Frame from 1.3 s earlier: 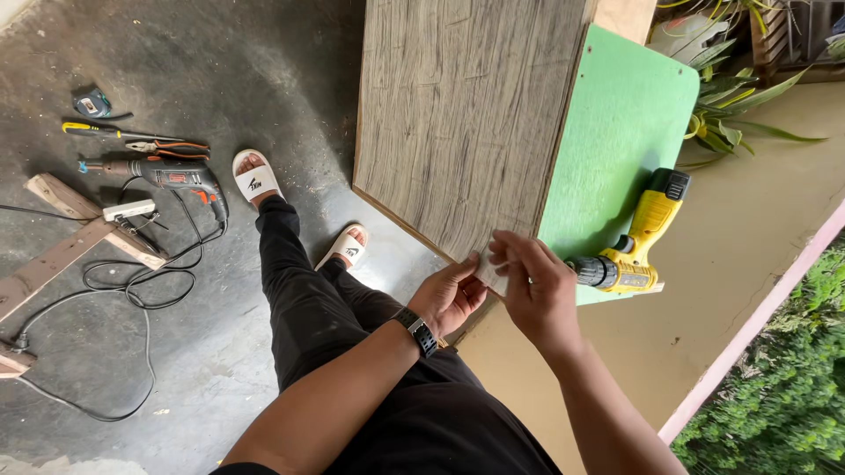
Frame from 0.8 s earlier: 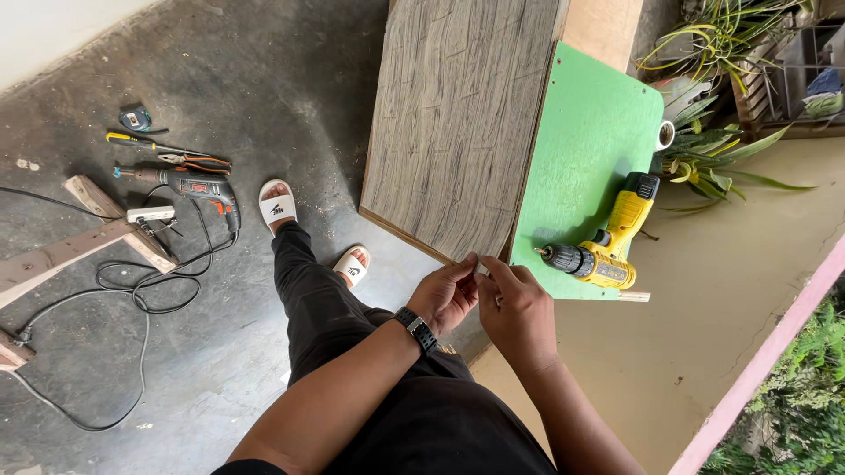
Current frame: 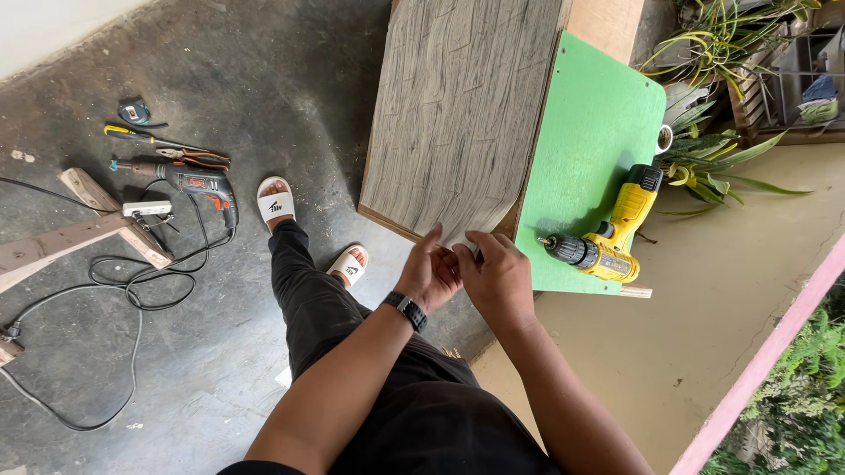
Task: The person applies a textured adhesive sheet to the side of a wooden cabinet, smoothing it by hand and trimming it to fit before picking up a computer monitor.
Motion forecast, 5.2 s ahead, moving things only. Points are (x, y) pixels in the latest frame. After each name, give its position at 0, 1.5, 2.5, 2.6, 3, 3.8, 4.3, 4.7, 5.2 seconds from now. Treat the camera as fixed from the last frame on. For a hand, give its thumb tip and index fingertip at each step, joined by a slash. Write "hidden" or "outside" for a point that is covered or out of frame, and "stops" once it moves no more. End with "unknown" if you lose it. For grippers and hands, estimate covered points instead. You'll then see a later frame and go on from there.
grey wood-grain adhesive sheet: (458, 112) (429, 114) (468, 128) (467, 129) (467, 131) (466, 129) (464, 132) (467, 130) (468, 122)
left hand: (445, 228)/(450, 255) (399, 239)/(426, 257) (451, 246)/(449, 260) (452, 246)/(449, 260) (453, 246)/(449, 258) (455, 248)/(452, 260) (456, 250)/(451, 259) (456, 251)/(454, 260) (449, 250)/(430, 239)
right hand: (463, 255)/(469, 244) (483, 278)/(478, 266) (498, 281)/(510, 272) (500, 277)/(521, 270) (492, 278)/(516, 293) (509, 286)/(506, 274) (509, 289)/(508, 274) (506, 287)/(508, 279) (491, 282)/(498, 279)

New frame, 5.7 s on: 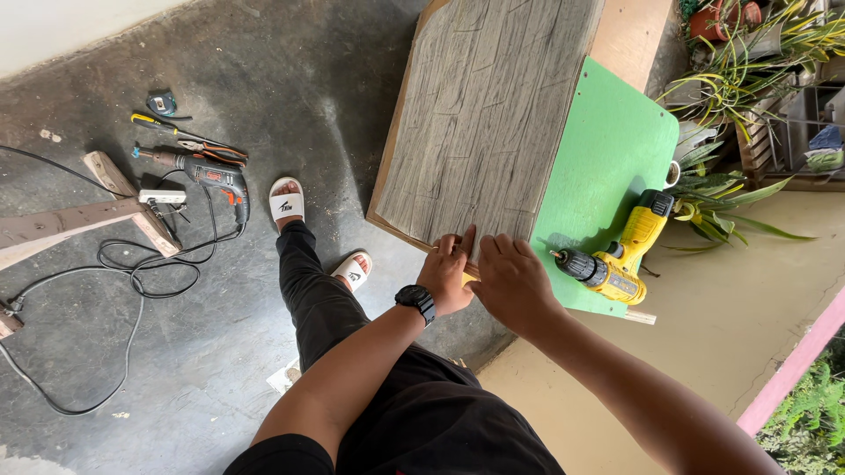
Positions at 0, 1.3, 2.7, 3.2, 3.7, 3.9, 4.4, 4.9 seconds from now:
grey wood-grain adhesive sheet: (481, 121) (498, 111) (471, 186) (480, 182) (497, 181) (490, 179) (487, 174) (471, 155)
left hand: (472, 292)/(473, 232) (386, 241)/(395, 239) (388, 222)/(382, 233) (395, 238)/(389, 236) (388, 241)/(381, 245) (388, 234)/(379, 235) (401, 202)/(389, 220) (422, 196)/(411, 198)
right hand: (472, 296)/(487, 271) (462, 318)/(474, 261) (398, 286)/(412, 260) (396, 285)/(410, 259) (399, 281)/(413, 256) (399, 279)/(413, 254) (397, 273)/(413, 253) (406, 251)/(415, 240)

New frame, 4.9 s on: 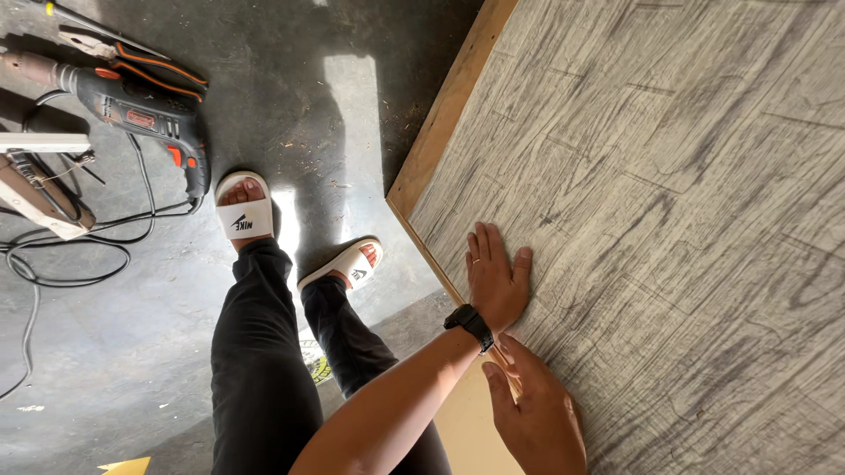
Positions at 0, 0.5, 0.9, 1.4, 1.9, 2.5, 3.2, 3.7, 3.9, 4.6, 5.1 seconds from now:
grey wood-grain adhesive sheet: (640, 224) (646, 236) (709, 247) (794, 266) (796, 241) (775, 194) outside (789, 125) (759, 142) (825, 112) outside
left hand: (518, 252)/(487, 228) (479, 229)/(451, 215) (609, 312)/(536, 269) (683, 364)/(639, 289) (616, 461)/(582, 382) (630, 365)/(593, 303) (762, 255)/(702, 198) (676, 205)/(660, 157) (626, 197)/(604, 163) (556, 68)/(537, 64) outside
right hand: (491, 378)/(500, 343) (517, 385)/(506, 355) (576, 462)/(569, 420) outside/(591, 435) (647, 301)/(647, 252) (641, 202)/(649, 148) outside/(828, 205) (809, 147)/(817, 76) (719, 135)/(714, 87) outside outside

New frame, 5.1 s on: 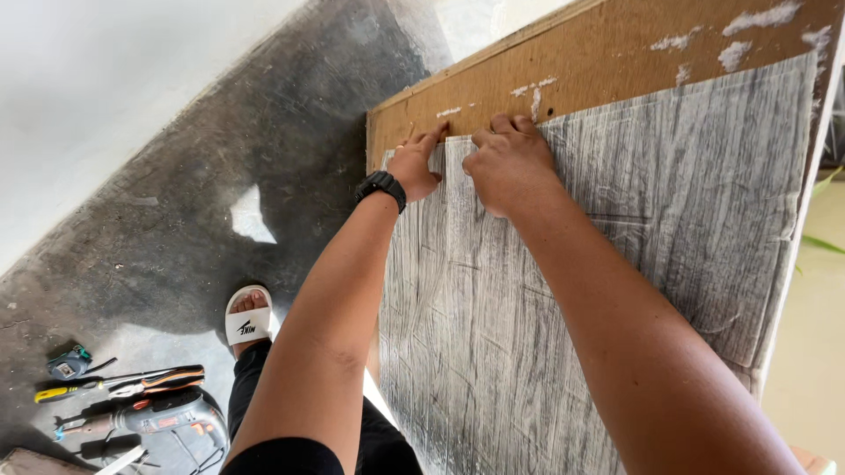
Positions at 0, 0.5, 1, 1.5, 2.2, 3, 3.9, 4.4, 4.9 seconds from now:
grey wood-grain adhesive sheet: (561, 270) (558, 290) (557, 298) (541, 303) (541, 305) (561, 298) (562, 309) stops
left hand: (439, 179)/(448, 120) (409, 185)/(395, 159) (398, 231)/(383, 198) (391, 219)/(361, 210) (430, 266)/(436, 221) (444, 274)/(446, 223) (457, 289)/(436, 260) (463, 294)/(435, 257) (438, 329)/(417, 301)
right hand: (475, 184)/(479, 181) (482, 193)/(481, 200) (467, 269)/(473, 276) (470, 269)/(478, 278) (471, 270)/(477, 274) (475, 281)/(469, 277) (471, 309)/(469, 305) (471, 310)/(471, 304) (469, 347)/(472, 336)

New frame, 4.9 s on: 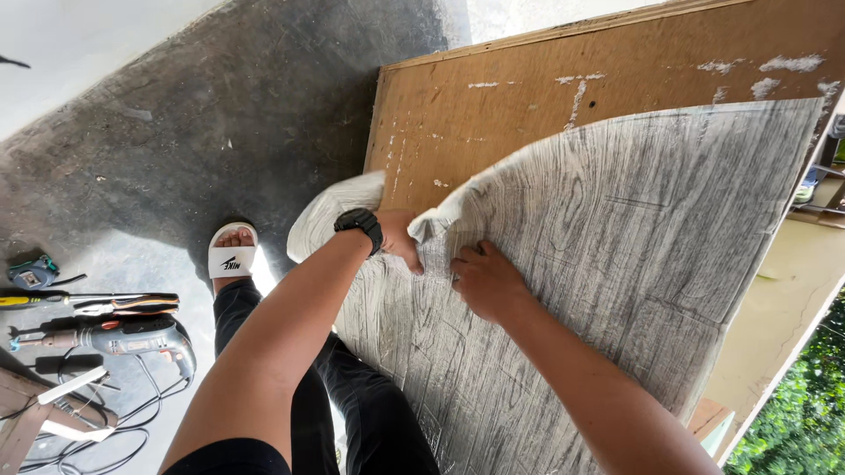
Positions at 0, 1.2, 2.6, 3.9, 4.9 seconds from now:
grey wood-grain adhesive sheet: (554, 284) (557, 315) (543, 277) (517, 265) (519, 262)
left hand: (441, 285)/(422, 258) (444, 312)/(443, 286) (400, 230)/(394, 193) (350, 231)/(382, 197) (354, 194)/(355, 201)
right hand: (462, 305)/(464, 296) (451, 327)/(455, 318) (458, 316)/(462, 311) (441, 301)/(453, 308) (434, 303)/(443, 302)

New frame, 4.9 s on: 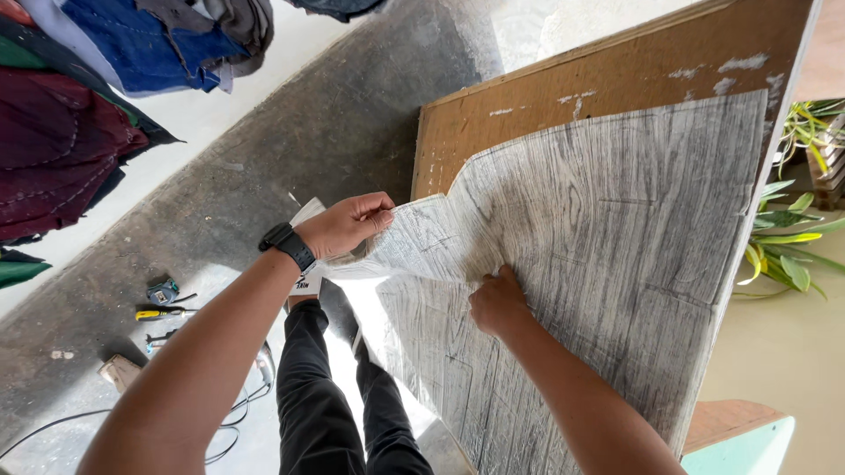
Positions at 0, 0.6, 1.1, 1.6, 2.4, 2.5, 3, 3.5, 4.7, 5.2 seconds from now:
grey wood-grain adhesive sheet: (548, 277) (553, 284) (548, 284) (552, 290) (562, 285) (563, 288) (566, 287) (574, 285) (588, 282) (583, 280)
left hand: (390, 223)/(392, 230) (356, 278)/(355, 274) (335, 225)/(338, 211) (363, 189)/(360, 185) (405, 192)/(407, 161) (428, 199)/(429, 155) (434, 180)/(422, 181) (489, 177)/(492, 160) (509, 174)/(510, 162) (496, 179)/(501, 176)
right hand: (474, 320)/(484, 320) (473, 322)/(481, 316) (480, 335)/(481, 315) (479, 321)/(484, 291) (487, 299)/(486, 271) (489, 297)/(489, 269) (483, 285)/(489, 249) (492, 272)/(490, 240) (495, 253)/(495, 229) (503, 172)/(491, 162)

